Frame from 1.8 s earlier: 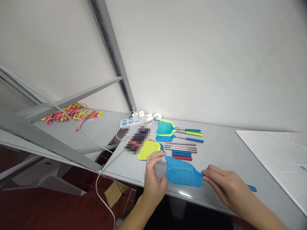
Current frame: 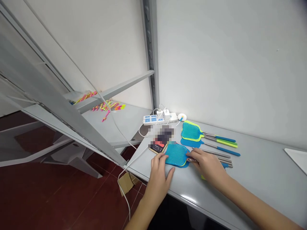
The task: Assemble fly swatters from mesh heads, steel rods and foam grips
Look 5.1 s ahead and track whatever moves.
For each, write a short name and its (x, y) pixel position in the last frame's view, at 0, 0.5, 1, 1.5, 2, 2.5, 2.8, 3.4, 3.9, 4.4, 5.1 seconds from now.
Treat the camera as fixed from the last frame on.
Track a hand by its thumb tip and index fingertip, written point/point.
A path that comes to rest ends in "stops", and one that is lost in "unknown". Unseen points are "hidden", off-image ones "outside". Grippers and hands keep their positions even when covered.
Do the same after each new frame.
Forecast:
steel rod: (192, 160) (207, 163) (220, 181) (231, 181) hidden hidden hidden (216, 151) (224, 147) (225, 158) (225, 164)
blue foam grip: (225, 165) (253, 176) (255, 184) (258, 193) (281, 196) (238, 200) (240, 205) (234, 189) (214, 169) (220, 171) (231, 174)
left hand: (171, 168)/(170, 157) (177, 170)/(177, 160) (210, 177)/(213, 185) (227, 177)/(227, 182) (247, 184)/(249, 183) (216, 199)/(217, 198) (236, 206)/(221, 210) (206, 152)/(199, 159) (214, 150)/(209, 150) (217, 160)/(211, 159) (214, 160)/(211, 164)
right hand: (191, 158)/(186, 157) (206, 162)/(205, 160) (222, 183)/(219, 180) (246, 189)/(244, 197) (264, 184)/(265, 198) (232, 203)/(238, 212) (241, 205)/(240, 209) (233, 192)/(226, 187) (213, 170)/(208, 167) (230, 171)/(232, 163) (245, 172)/(236, 167)

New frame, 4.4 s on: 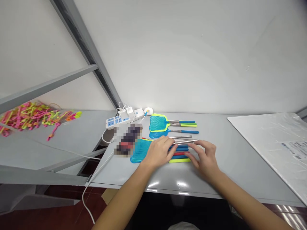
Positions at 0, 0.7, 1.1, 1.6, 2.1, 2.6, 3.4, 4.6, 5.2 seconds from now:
blue mesh swatter head: (157, 135) (157, 135) (157, 135) (157, 135) (157, 135) (157, 135) (157, 135) (181, 126) (200, 153)
steel rod: (183, 142) (185, 147) (178, 134) (172, 138) (179, 138) (179, 138) (179, 138) hidden hidden
steel rod: (176, 132) (176, 132) (176, 132) (176, 132) (176, 132) (176, 132) (176, 132) (201, 135) (227, 168)
blue foam grip: (177, 156) (183, 158) stops
left hand: (177, 146)/(174, 146) (175, 147)/(174, 151) (198, 168)/(195, 154) (194, 161)/(185, 140) (194, 165)/(186, 142) (194, 162)/(185, 141) (193, 162)/(184, 141) (195, 163)/(185, 140) (179, 164)/(186, 157)
right hand: (189, 152)/(188, 145) (200, 148)/(194, 147) (188, 132)/(185, 133) (183, 136)/(178, 137) (190, 137)/(183, 134) (204, 133)/(195, 129) (195, 135)/(191, 131) (197, 135)/(197, 138) (219, 171)/(221, 181)

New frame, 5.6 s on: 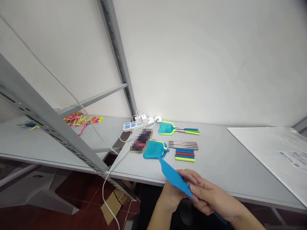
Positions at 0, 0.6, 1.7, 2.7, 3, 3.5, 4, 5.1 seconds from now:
blue mesh swatter head: (175, 178) (115, 176) (154, 147) (155, 149) stops
steel rod: (210, 164) (190, 175) (171, 149) (173, 166) (174, 164) (180, 151) (169, 158) (135, 164)
blue foam grip: (221, 218) (237, 203) hidden (204, 167) (188, 164) (198, 154) (182, 162) (193, 162)
left hand: (196, 193)/(196, 179) (136, 166)/(135, 164) (125, 159)/(124, 156) (168, 169)/(171, 164) (165, 165)/(169, 165) (179, 150)/(180, 145) (174, 158)/(179, 159) (124, 161)/(133, 158)
right hand: (189, 185)/(196, 198) (190, 176)/(188, 177) (168, 149)/(165, 149) (175, 164)/(171, 162) (182, 166)/(183, 164) (189, 154)/(184, 155) (181, 164)/(179, 167) (192, 162)/(189, 162)

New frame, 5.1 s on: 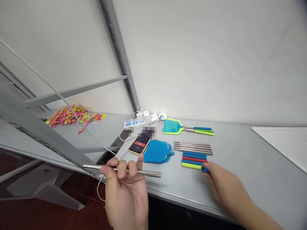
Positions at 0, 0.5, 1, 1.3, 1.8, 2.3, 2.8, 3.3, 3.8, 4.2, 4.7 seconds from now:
steel rod: (123, 171) (163, 170) (170, 170) (175, 171) (179, 172) (192, 142) (188, 137) (186, 135) hidden hidden hidden
blue foam grip: (205, 170) (190, 169) (195, 167) (193, 166) (201, 165) (201, 165) (201, 165) (203, 166) (204, 168) (206, 165) (206, 159)
left hand: (108, 166)/(120, 163) (150, 163)/(157, 163) (157, 160)/(164, 162) (163, 160)/(171, 162) (164, 167)/(174, 166) (190, 155)/(194, 147) (200, 170)/(203, 162) (210, 182)/(207, 162) (210, 173)/(206, 157) (209, 168)/(199, 151) (209, 159)/(199, 144)
right hand: (204, 171)/(200, 170) (190, 172)/(188, 165) (210, 173)/(204, 170) (208, 173)/(201, 170) (212, 183)/(204, 171) (206, 144)/(202, 145) (193, 136)/(192, 138) (189, 135)/(186, 137) (190, 138)/(186, 140) (189, 138)/(185, 139) (189, 132)/(186, 136)

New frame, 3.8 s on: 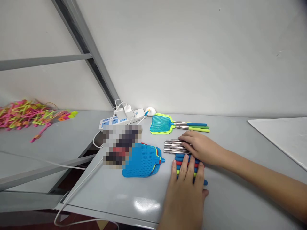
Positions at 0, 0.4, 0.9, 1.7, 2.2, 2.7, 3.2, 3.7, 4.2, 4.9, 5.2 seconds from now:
blue mesh swatter head: (161, 124) (161, 124) (161, 124) (161, 124) (162, 117) (165, 123) (181, 136) (194, 141) (236, 163) (187, 216) (170, 193)
steel rod: (180, 123) (180, 123) (180, 123) (178, 124) (181, 120) (197, 131) (218, 143) (236, 158) (245, 160) (234, 197) (249, 207)
blue foam grip: (203, 182) (204, 176) (203, 167) (195, 174) stops
blue foam grip: (197, 125) (197, 125) (197, 125) hidden hidden hidden (282, 154) hidden hidden (306, 197) (303, 202)
left hand: (210, 187)/(203, 165) (206, 176)/(195, 156) (206, 165)/(194, 146) (164, 178)/(157, 154) (162, 175)/(159, 155) (153, 179)/(146, 157) (156, 176)/(148, 155) (146, 172)/(144, 154) (277, 172)/(258, 147) (163, 195)/(164, 196) (153, 172)/(155, 156)
right hand: (184, 142)/(179, 143) (183, 141)/(178, 142) (182, 134)/(179, 138) (181, 123)/(180, 123) (181, 120)/(180, 121) (201, 134)/(198, 131) (221, 149)/(216, 143) (234, 165)/(226, 156) (243, 167)/(234, 160) (242, 195)/(233, 199) (244, 194)/(239, 197)

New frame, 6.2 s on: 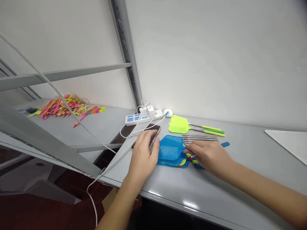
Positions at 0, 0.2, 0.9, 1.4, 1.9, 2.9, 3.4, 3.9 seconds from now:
steel rod: (194, 157) (198, 159) (212, 166) (212, 168) (215, 168) hidden hidden hidden
blue foam grip: (224, 145) (219, 146) (264, 159) (234, 172) (237, 174) (232, 182) hidden hidden
left hand: (157, 139)/(160, 132) (160, 142)/(164, 141) (182, 152)/(184, 155) (198, 163)/(197, 170) (199, 161)/(197, 170) (224, 188)/(213, 190) (226, 158)/(216, 164) (232, 179)/(215, 172)
right hand: (188, 150)/(192, 155) (184, 152)/(188, 157) (215, 161)/(208, 162) (228, 177)/(234, 179) (242, 175)/(245, 189) (236, 189)/(248, 194) (239, 158)/(244, 168) unknown

